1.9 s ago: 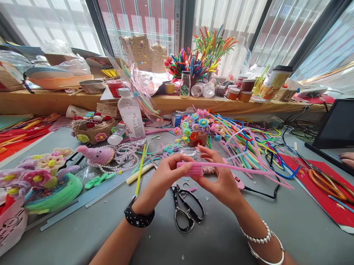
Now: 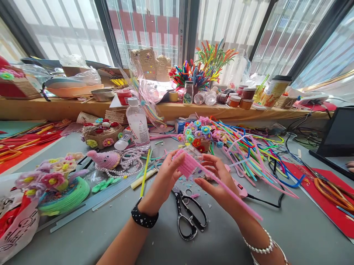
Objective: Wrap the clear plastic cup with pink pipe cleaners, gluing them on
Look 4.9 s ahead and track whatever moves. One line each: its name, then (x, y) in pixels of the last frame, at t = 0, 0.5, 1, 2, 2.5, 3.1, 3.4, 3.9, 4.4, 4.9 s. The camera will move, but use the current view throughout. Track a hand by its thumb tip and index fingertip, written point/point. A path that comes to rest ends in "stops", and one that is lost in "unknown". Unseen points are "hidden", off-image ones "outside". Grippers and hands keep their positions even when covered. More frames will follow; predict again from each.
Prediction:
clear plastic cup partly covered in pink pipe cleaners: (189, 162) (188, 166) (204, 156) (201, 161) (200, 161) (200, 162) (199, 163) (197, 163) (197, 162) (194, 165)
long pink pipe cleaner: (220, 183) (181, 211) (164, 186) (168, 165) (166, 168) (166, 167) (169, 154) (190, 133) (212, 130) (210, 148)
left hand: (185, 153)/(186, 150) (186, 154)/(192, 157) (188, 155)/(201, 152) (204, 171)/(196, 153) (204, 169)/(194, 154) (205, 172)/(190, 151) (202, 171)/(193, 155) (206, 174)/(193, 154) (203, 174)/(192, 149) (194, 159)/(193, 158)
right hand: (196, 179)/(202, 158) (194, 184)/(197, 157) (202, 174)/(213, 170) (212, 165)/(210, 171) (208, 166)/(207, 172) (207, 167)/(207, 174) (210, 165)/(211, 156) (207, 165)/(204, 153) (205, 168)/(204, 159) (202, 169)/(203, 159)

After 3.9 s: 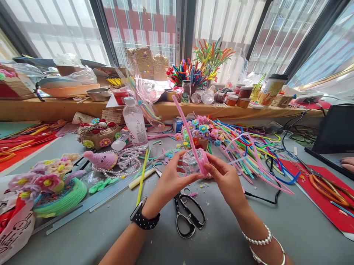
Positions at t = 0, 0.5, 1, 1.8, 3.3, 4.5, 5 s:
clear plastic cup partly covered in pink pipe cleaners: (195, 162) (195, 161) (192, 164) (191, 161) (175, 156) (162, 152) (158, 150)
long pink pipe cleaner: (188, 132) (209, 129) (208, 147) (215, 156) (194, 138) (183, 125) (176, 124)
large black-handled scissors: (186, 211) (186, 211) (186, 211) (186, 211) (182, 210) (193, 191) (205, 174)
left hand: (204, 173)/(191, 153) (200, 173)/(190, 148) (192, 158)/(191, 157) (198, 165)/(188, 152) (178, 152)/(171, 146) (159, 146)/(160, 141) (157, 145)/(155, 142)
right hand: (205, 164)/(201, 152) (203, 167)/(202, 158) (200, 168)/(201, 158) (205, 164)/(201, 155) (185, 219)/(186, 209) (189, 191)/(192, 202) (205, 186)/(201, 183)

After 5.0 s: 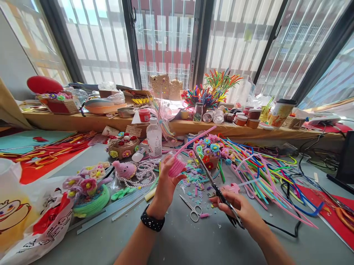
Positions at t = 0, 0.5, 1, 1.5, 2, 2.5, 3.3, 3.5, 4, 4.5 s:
clear plastic cup partly covered in pink pipe cleaners: (175, 164) (173, 164) (178, 167) (181, 165) (184, 167) (187, 168) (188, 170) (188, 171) stops
long pink pipe cleaner: (192, 141) (187, 141) (198, 149) (203, 157) (206, 161) (208, 162) stops
large black-handled scissors: (218, 191) (217, 197) (209, 199) (209, 196) (209, 196) (211, 198) (210, 202) stops
left hand: (175, 159)/(173, 156) (171, 158)/(168, 156) (182, 162)/(177, 156) (189, 165)/(181, 155) (192, 167)/(182, 156) (195, 168)/(185, 158) (195, 168)/(184, 160) (194, 168)/(186, 165) (192, 168)/(186, 162) (190, 166)/(184, 160)
right hand: (218, 204)/(213, 201) (217, 222)/(210, 205) (209, 225)/(208, 208) (208, 221)/(210, 202) (207, 222)/(210, 207) (208, 223)/(207, 203) (205, 223)/(209, 214) (206, 224)/(209, 217) (206, 224)/(211, 221) (205, 222)/(211, 217)

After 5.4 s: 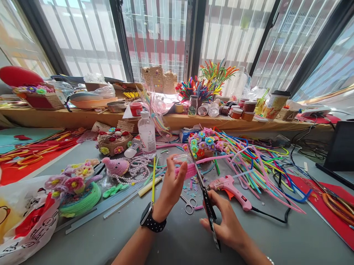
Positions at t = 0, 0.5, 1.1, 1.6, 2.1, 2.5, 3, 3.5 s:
clear plastic cup partly covered in pink pipe cleaners: (185, 166) (184, 167) (185, 166) (185, 166) (183, 166) (183, 166) (187, 168) (172, 160)
long pink pipe cleaner: (203, 160) (200, 159) (200, 161) (200, 161) (197, 160) (199, 162) (212, 158) (212, 158)
left hand: (183, 162)/(178, 157) (184, 161)/(178, 158) (184, 163)/(180, 157) (185, 163)/(179, 157) (180, 162)/(177, 156) (182, 162)/(177, 156) (186, 164)/(181, 158) (160, 158)/(166, 151)
right hand: (201, 219)/(205, 211) (203, 216)/(205, 215) (200, 222)/(201, 210) (199, 220)/(204, 215) (200, 219)/(205, 209) (200, 217)/(205, 211) (200, 208)/(210, 215) (198, 209)/(200, 210)

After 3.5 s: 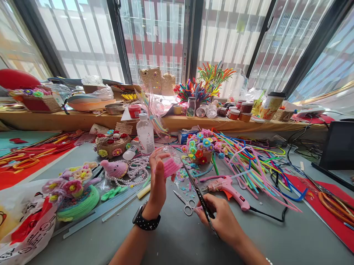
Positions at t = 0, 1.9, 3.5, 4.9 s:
clear plastic cup partly covered in pink pipe cleaners: (171, 162) (177, 160) (179, 166) (181, 166)
long pink pipe cleaner: (213, 177) hidden (198, 186) (192, 183)
large black-handled scissors: (201, 197) (180, 222) stops
left hand: (159, 160)/(164, 153) (176, 160)/(175, 150) (183, 162)/(178, 154) (191, 167)/(178, 154)
right hand: (197, 211)/(199, 212) (203, 171)/(202, 165) (193, 171)/(192, 166) (188, 176)/(190, 179)

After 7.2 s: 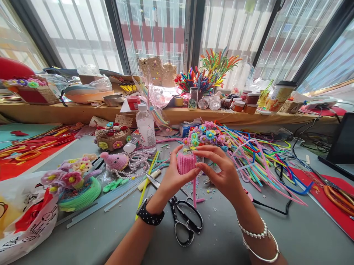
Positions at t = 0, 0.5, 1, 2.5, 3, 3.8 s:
clear plastic cup partly covered in pink pipe cleaners: (186, 162) (189, 164) (191, 164) (193, 166) (194, 166) (194, 169)
long pink pipe cleaner: (195, 182) (198, 185) (198, 187) (200, 186) (201, 187) (205, 192)
left hand: (200, 166)/(184, 147) (203, 173)/(186, 147) (205, 174)/(188, 149) (201, 175)/(190, 147) (203, 176)/(190, 146) (204, 172)/(194, 153)
right hand: (198, 164)/(193, 154) (198, 163)/(197, 155) (201, 161)/(199, 152) (202, 165)/(200, 164) stops

